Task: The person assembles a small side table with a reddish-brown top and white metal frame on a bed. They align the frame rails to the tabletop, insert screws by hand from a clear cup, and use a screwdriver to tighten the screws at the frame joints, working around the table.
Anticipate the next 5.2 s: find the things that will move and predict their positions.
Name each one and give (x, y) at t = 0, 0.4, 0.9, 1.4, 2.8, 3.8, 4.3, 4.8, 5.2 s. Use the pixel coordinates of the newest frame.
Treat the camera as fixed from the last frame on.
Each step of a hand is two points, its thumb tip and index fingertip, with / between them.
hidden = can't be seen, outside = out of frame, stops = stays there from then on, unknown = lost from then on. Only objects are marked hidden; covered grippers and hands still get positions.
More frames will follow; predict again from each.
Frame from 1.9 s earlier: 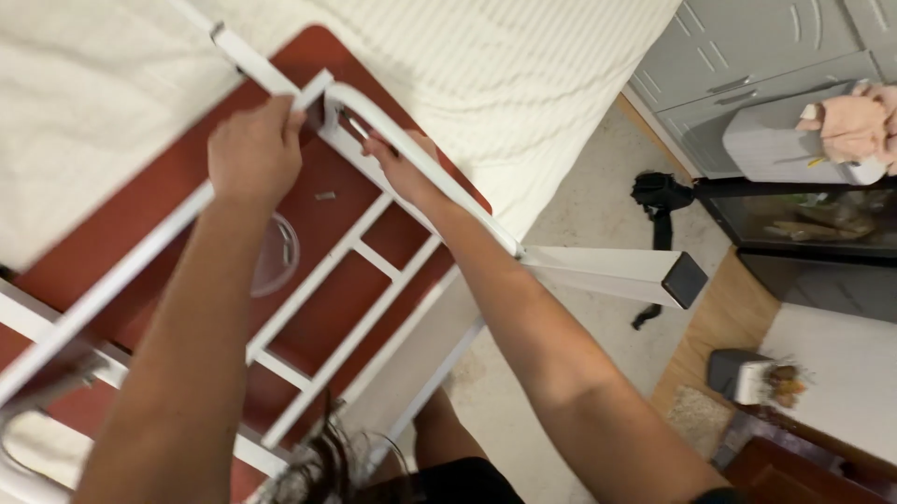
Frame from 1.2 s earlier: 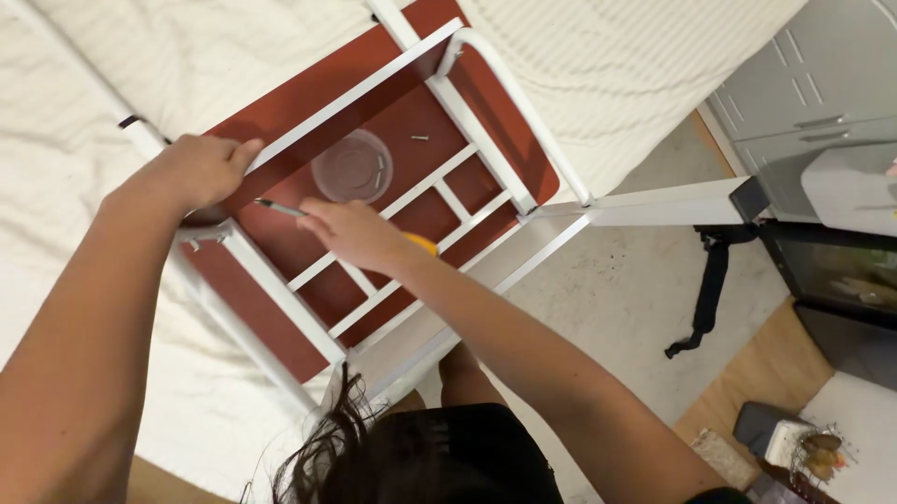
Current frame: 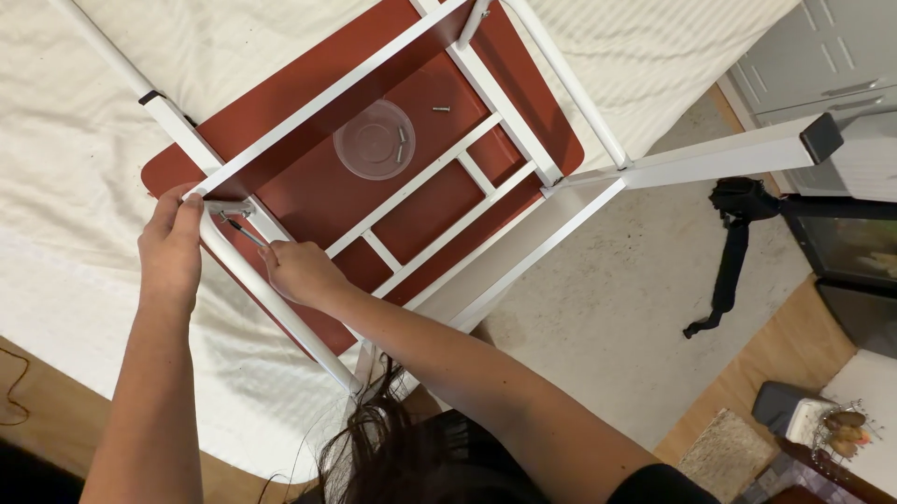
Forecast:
yellow-handled screwdriver: (290, 265) (301, 273) (286, 266) (289, 266) (281, 263) (296, 289) (297, 291) (309, 285) (318, 269)
left hand: (192, 197)/(203, 189) (188, 198)/(200, 192) (188, 200)/(204, 190) (181, 201)/(201, 198) (186, 200)/(206, 189) (221, 219)/(213, 197) (232, 229)/(209, 190) (248, 206)/(222, 187) (236, 202)/(217, 186)
right hand: (262, 247)/(273, 269) (275, 253)/(281, 253) (261, 250)/(269, 252) (261, 249)/(257, 252) (249, 233)/(251, 237) (246, 233)/(244, 259) (241, 219)/(242, 244) (248, 230)/(259, 229) (283, 258)/(292, 255)

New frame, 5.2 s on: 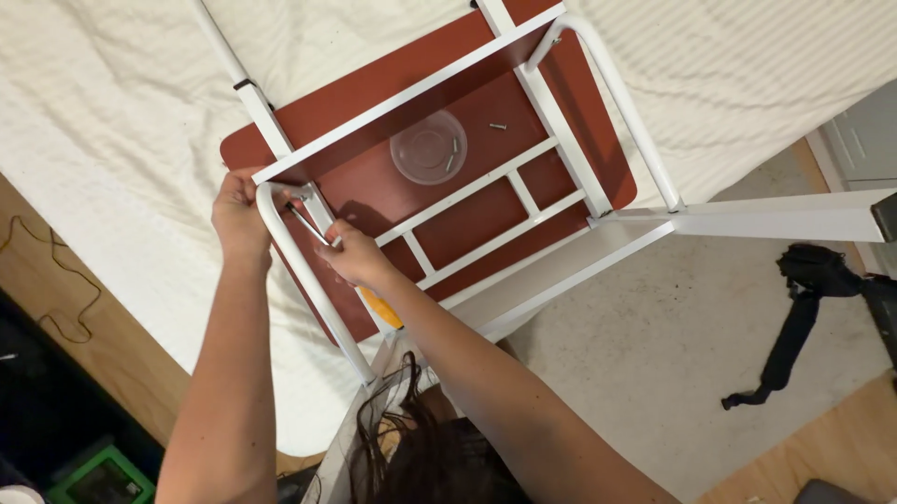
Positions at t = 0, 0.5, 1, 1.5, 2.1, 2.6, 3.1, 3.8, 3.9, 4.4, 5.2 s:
left hand: (284, 190)/(269, 173) (279, 200)/(271, 170) (286, 208)/(277, 182) (285, 203)/(281, 198) (293, 196)/(289, 209) (293, 199)/(284, 206) (289, 202)/(278, 210) (352, 278)/(338, 268) (356, 276)/(334, 270) (350, 250)/(345, 241) (355, 241)/(342, 241)
right hand: (316, 249)/(326, 248) (317, 237)/(332, 235) (336, 242)/(338, 243) (338, 252)/(335, 232) (320, 231)/(326, 243) (318, 221)/(328, 232) (310, 218)/(313, 231) (307, 217)/(309, 233) (307, 217)/(307, 233) (309, 226)/(316, 223) (358, 273)/(366, 254)

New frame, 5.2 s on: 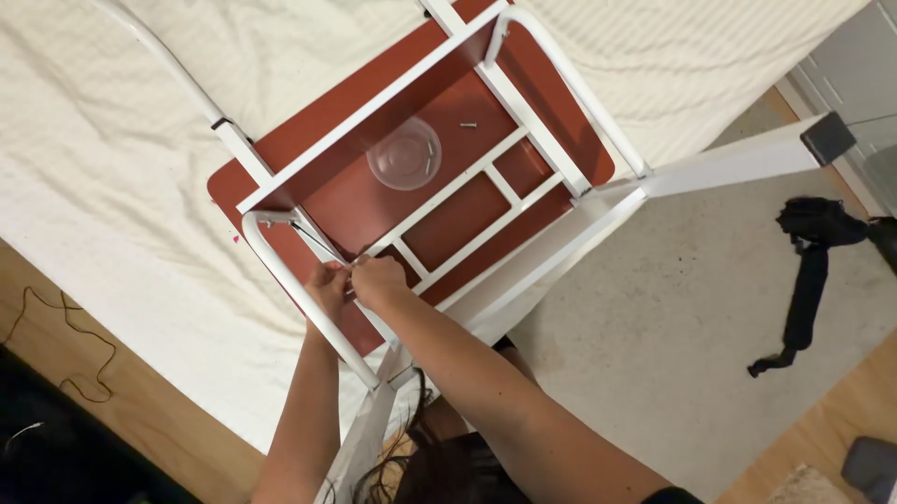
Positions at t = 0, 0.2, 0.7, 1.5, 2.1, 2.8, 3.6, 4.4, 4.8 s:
yellow-handled screwdriver: (353, 269) (355, 271) (350, 274) (348, 276) (363, 267) (335, 278) (328, 277) (331, 289) (323, 296)
left hand: (351, 251)/(338, 253) (320, 234)/(255, 230) (289, 219)/(261, 203) (289, 219)/(260, 207) (271, 231)/(254, 193) (245, 209)/(257, 195) (252, 214)/(255, 203) stops
right hand: (359, 283)/(364, 265) (362, 281)/(365, 271) (323, 278)/(361, 264) (321, 253)/(331, 272) (334, 259)/(341, 264) (315, 265)/(322, 274) (296, 249)/(300, 261) (296, 247)/(299, 273) (287, 240)/(287, 264)

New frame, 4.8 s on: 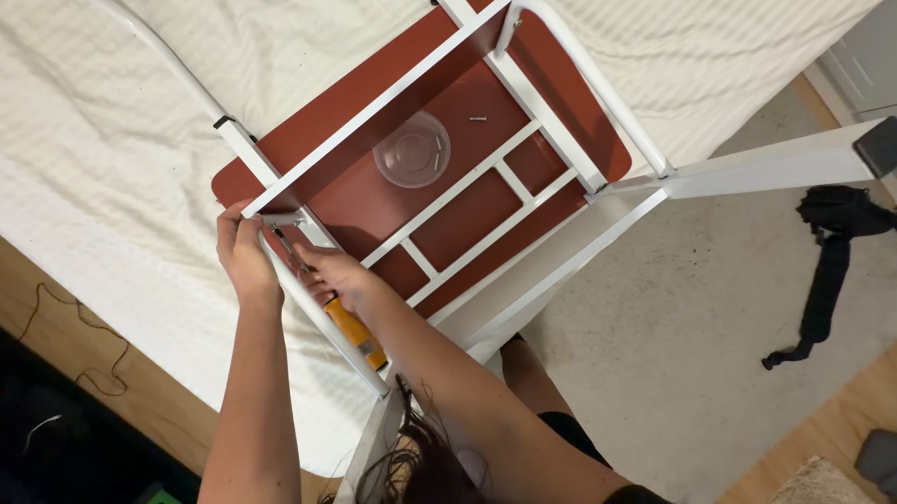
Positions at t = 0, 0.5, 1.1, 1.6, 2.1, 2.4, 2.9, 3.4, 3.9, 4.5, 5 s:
yellow-handled screwdriver: (329, 298) (330, 299) (341, 286) (327, 311) (326, 306) (334, 287) (332, 300) (329, 303) (330, 302) (336, 293) (346, 289)
left hand: (253, 221)/(254, 205) (252, 220)/(253, 205) (252, 230)/(255, 208) (251, 230)/(256, 210) (251, 230)/(258, 212) (249, 223)/(258, 207) (249, 222)/(256, 209) (249, 218)/(259, 206) (251, 221)/(258, 207) (332, 294)/(347, 300) (347, 320)/(356, 307)
right hand: (292, 242)/(293, 266) (291, 242)/(290, 267) (296, 259)/(302, 263) (287, 259)/(291, 278) (285, 243)/(286, 268) (288, 246)/(293, 257) (283, 239)/(280, 251) (285, 235)/(278, 250) (283, 229)/(281, 248) (285, 237)/(278, 245) (327, 296)/(345, 273)

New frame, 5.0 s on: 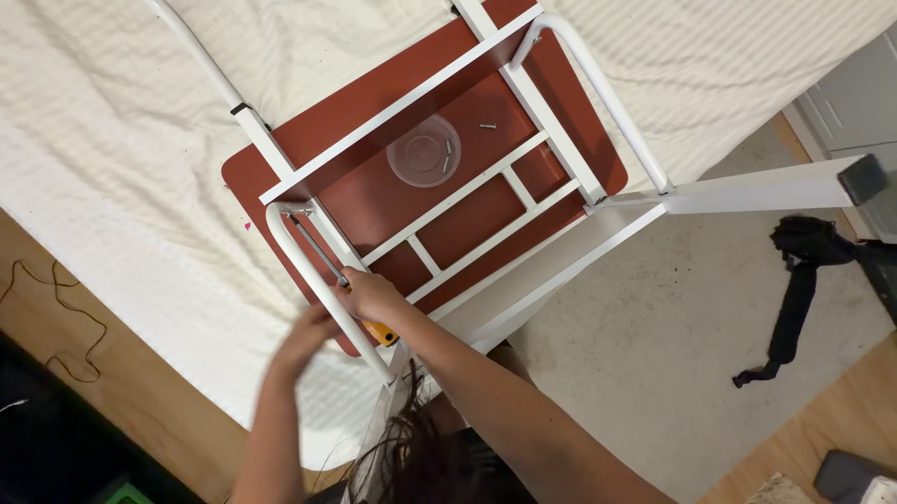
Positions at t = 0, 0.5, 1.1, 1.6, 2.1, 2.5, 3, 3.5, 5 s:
left hand: (346, 315)/(355, 302) (265, 180)/(280, 178) (247, 182)/(277, 189) (243, 182)/(277, 188) (236, 182)/(276, 189) (235, 179)/(274, 187) (288, 188)/(276, 175) (287, 198)/(277, 178) (278, 208)/(271, 185)
right hand: (328, 290)/(345, 269) (334, 293)/(351, 283) (313, 299)/(323, 289) (326, 275)/(338, 301) (309, 268)/(333, 309) (330, 286)/(357, 292) (331, 284)/(341, 278) (331, 276)/(328, 303) (329, 284)/(339, 292)

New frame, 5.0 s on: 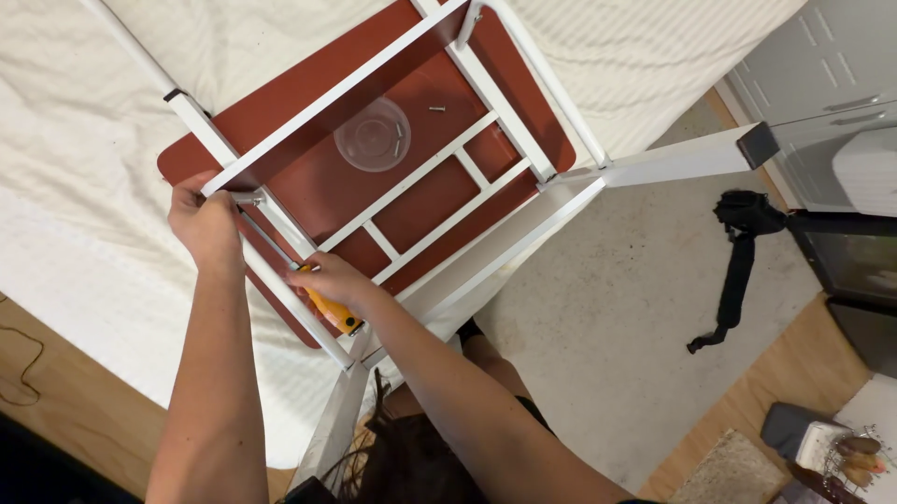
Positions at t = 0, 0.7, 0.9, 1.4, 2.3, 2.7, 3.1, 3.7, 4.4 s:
yellow-handled screwdriver: (301, 272) (317, 254) (320, 251) (294, 274) (298, 259) (300, 262) (290, 272) (280, 277) (314, 271)
left hand: (224, 197)/(215, 174) (228, 179)/(220, 158) (233, 181)/(226, 159) (231, 182)/(223, 159) (225, 191)/(216, 169) (224, 198)/(213, 176) (218, 204)/(208, 181) (215, 203)/(206, 178) (226, 210)/(213, 185)
right hand: (286, 274)/(297, 283) (298, 255)/(311, 251) (307, 252)/(315, 250) (286, 252)/(281, 284) (280, 256)/(298, 269) (284, 260)/(295, 263) (275, 241)/(281, 270) (256, 259)/(260, 275) (304, 260)/(312, 259)

